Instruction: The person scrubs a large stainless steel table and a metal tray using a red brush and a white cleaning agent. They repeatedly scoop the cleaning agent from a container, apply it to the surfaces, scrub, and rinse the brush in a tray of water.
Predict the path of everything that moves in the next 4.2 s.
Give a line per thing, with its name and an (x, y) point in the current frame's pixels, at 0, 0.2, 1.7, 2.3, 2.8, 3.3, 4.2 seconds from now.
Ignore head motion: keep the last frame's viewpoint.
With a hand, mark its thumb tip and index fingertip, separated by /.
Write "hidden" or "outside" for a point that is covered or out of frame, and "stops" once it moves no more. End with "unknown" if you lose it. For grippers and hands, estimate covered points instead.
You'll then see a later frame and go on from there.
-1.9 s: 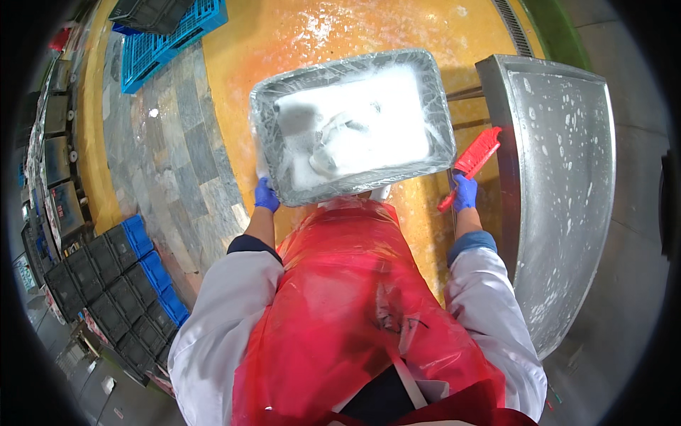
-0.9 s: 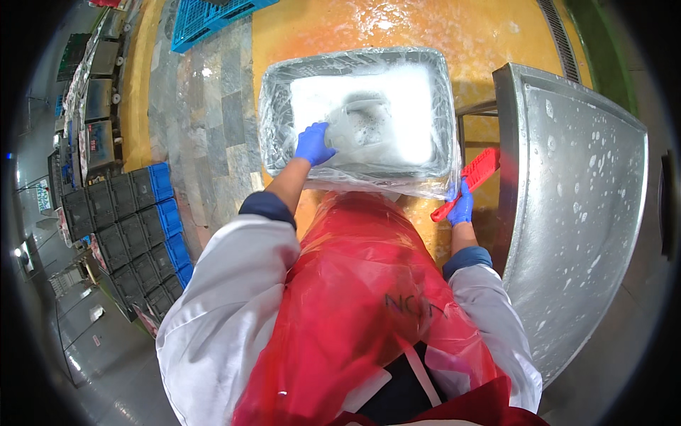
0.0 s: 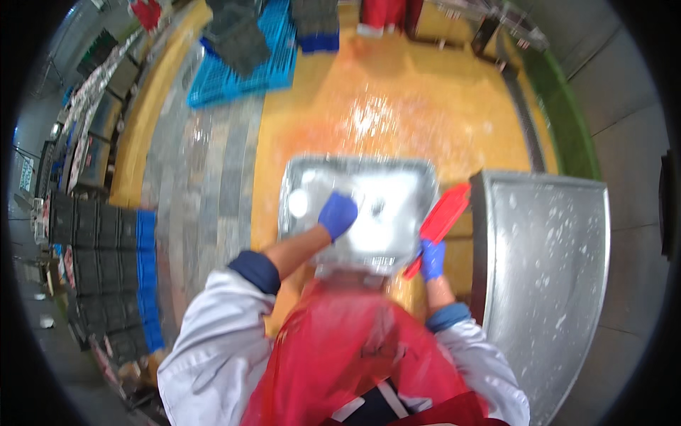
red scrub brush: (439, 222) (419, 215) (339, 221) (384, 222) (408, 234) (416, 237) (415, 261)
translucent cut plastic jug scoop: (325, 199) (351, 192) (540, 246) stops
clear plastic liner bag: (362, 215) (362, 215) (358, 211) (358, 209) (356, 207) (354, 204) (351, 200)
left hand: (349, 209)/(347, 211) (344, 200)/(337, 188) (289, 251)/(291, 257) (351, 206)/(349, 200) (344, 205)/(334, 200) (392, 182)/(387, 186) (293, 163)/(295, 165)
right hand: (423, 236)/(424, 233) (409, 231)/(409, 228) (346, 239)/(343, 234) (383, 245)/(380, 237) (399, 255)/(395, 245) (403, 257)/(402, 246) (387, 276)/(394, 265)

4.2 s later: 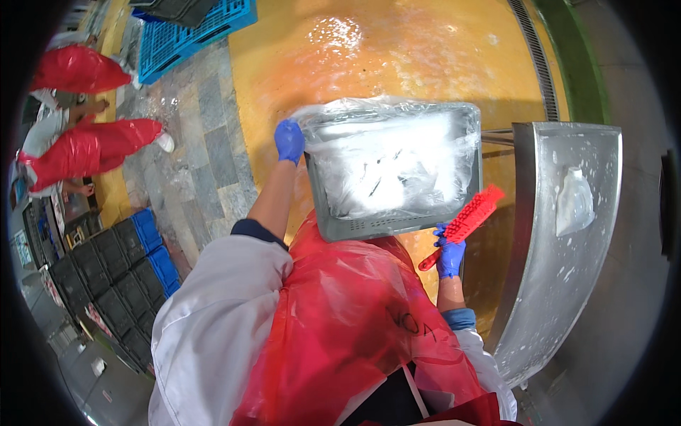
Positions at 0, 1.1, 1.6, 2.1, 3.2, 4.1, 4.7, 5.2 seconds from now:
red scrub brush: (466, 222) (497, 250) (473, 200) (483, 139) (515, 188) (506, 173) (491, 151) (327, 127)
translucent cut plastic jug scoop: (575, 202) (575, 202) (575, 202) (575, 202) (575, 202) (575, 202) (575, 202) (555, 216)
stack of plastic crates topped by a grey crate: (392, 169) (392, 169) (392, 163) (396, 129) (486, 42) (553, 36) (579, 57) (579, 57)
clear plastic liner bag: (385, 154) (409, 163) (580, 47) stops
left hand: (303, 120)/(305, 121) (406, 182)/(411, 178) (315, 188)/(310, 183) (327, 182)/(325, 175) (438, 40)/(432, 30) (526, 36)/(524, 31) (582, 142)/(590, 143) (562, 217)/(571, 223)
right hand: (440, 239)/(445, 226) (476, 259)/(477, 252) (455, 207)/(469, 198) (467, 154)/(485, 146) (514, 198)/(514, 192) (508, 181)/(513, 191) (489, 140)/(489, 153) (337, 105)/(334, 109)

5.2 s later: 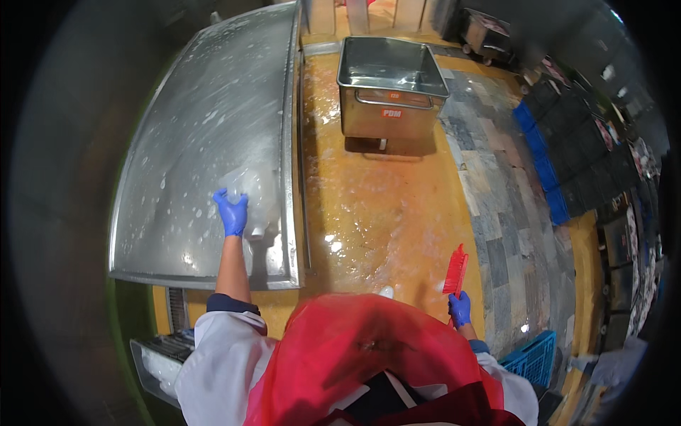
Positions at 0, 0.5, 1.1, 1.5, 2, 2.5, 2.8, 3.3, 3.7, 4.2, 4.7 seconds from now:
red scrub brush: (455, 277) (384, 132) (391, 87) (371, 79) (358, 100) (355, 94) stops
translucent cut plastic jug scoop: (251, 200) (379, 153) (377, 80) (405, 86) (395, 110) (388, 97) (342, 69) (302, 77) (341, 52) (400, 113) (375, 82)
left hand: (241, 198)/(225, 191) (389, 140)/(388, 137) (400, 78)/(401, 78) (381, 75)/(380, 77) (369, 101)/(361, 104) (356, 85)/(352, 90) (315, 69)/(314, 73) (282, 143)/(271, 154) (288, 163)/(273, 178) (286, 106)/(276, 108) (286, 108)/(277, 108)
right hand: (448, 293)/(449, 290) (395, 162)/(401, 140) (397, 95)/(394, 91) (407, 87)/(409, 84) (402, 118)/(402, 120) (404, 101)/(403, 98) (363, 69)/(359, 63) (303, 82)/(294, 79) (357, 55)/(351, 46) (411, 125)/(411, 123) (394, 87)/(392, 82)

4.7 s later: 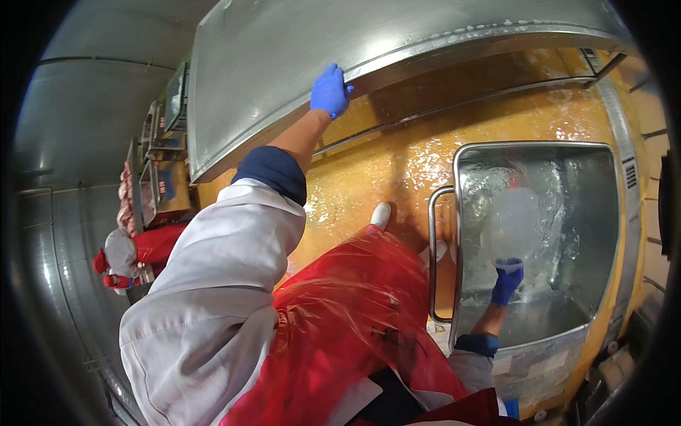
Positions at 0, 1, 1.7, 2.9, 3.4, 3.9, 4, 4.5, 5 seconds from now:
translucent cut plastic jug scoop: (512, 226) (539, 243) (496, 239) (577, 155) (481, 232) (491, 178) (481, 139) outside (477, 262)
left hand: (349, 85)/(341, 73) (371, 84)/(384, 63) (388, 68)/(412, 57) (485, 35)/(498, 19) (397, 45)/(415, 24) (410, 50)/(419, 27) (416, 29)/(421, 19) (286, 45)/(296, 50) (357, 81)/(348, 55)
right hand: (497, 262)/(508, 259) (530, 259)/(547, 256) (485, 261)/(493, 258) (568, 163)/(588, 162) (459, 249)/(465, 249) (477, 219)/(489, 217) (473, 173)/(493, 166) (375, 2)/outside (466, 275)/(471, 273)

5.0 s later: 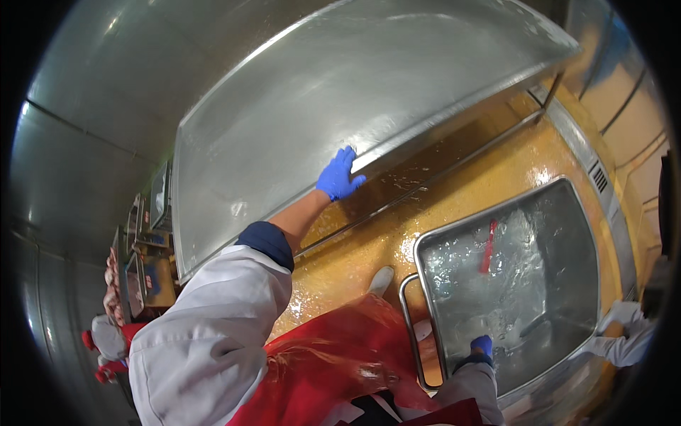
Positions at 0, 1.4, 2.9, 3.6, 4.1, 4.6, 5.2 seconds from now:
translucent cut plastic jug scoop: (481, 325) (548, 269) (571, 222) (484, 326) (601, 112) (556, 265) (475, 295)
left hand: (360, 180)/(350, 154) (377, 166)/(369, 143) (374, 169)/(368, 145) (360, 166)/(356, 144) (381, 167)/(373, 144) (380, 167)/(373, 142) (367, 165)/(361, 143)
right hand: (474, 339)/(477, 337) (542, 283)/(550, 278) (573, 238)/(580, 232) (473, 337)/(477, 336) (604, 119)/(604, 122) (545, 284)/(556, 283) (468, 318)/(474, 315)

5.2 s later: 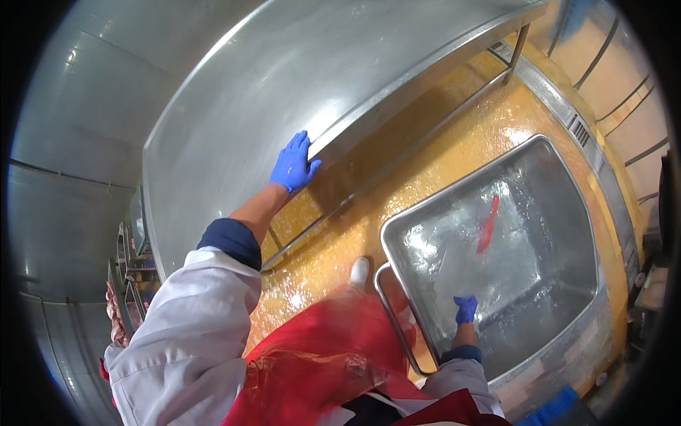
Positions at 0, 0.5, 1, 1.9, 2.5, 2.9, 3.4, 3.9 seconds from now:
translucent cut plastic jug scoop: (462, 272) (390, 187) (485, 264) (440, 244) (229, 275) (184, 298) (168, 282) (150, 239)
left hand: (316, 160)/(307, 138) (365, 143)/(369, 130) (258, 208)/(247, 191) (265, 218)/(253, 196) (208, 266)/(201, 253) (183, 281)/(173, 279) (181, 258)/(185, 249) (168, 224)/(179, 221)
right hand: (457, 296)/(463, 292) (409, 218)/(419, 203) (488, 286)/(502, 273) (460, 284)/(465, 270) (246, 299)/(244, 286) (192, 311)/(193, 303) (171, 293)/(171, 283) (151, 251)/(150, 240)

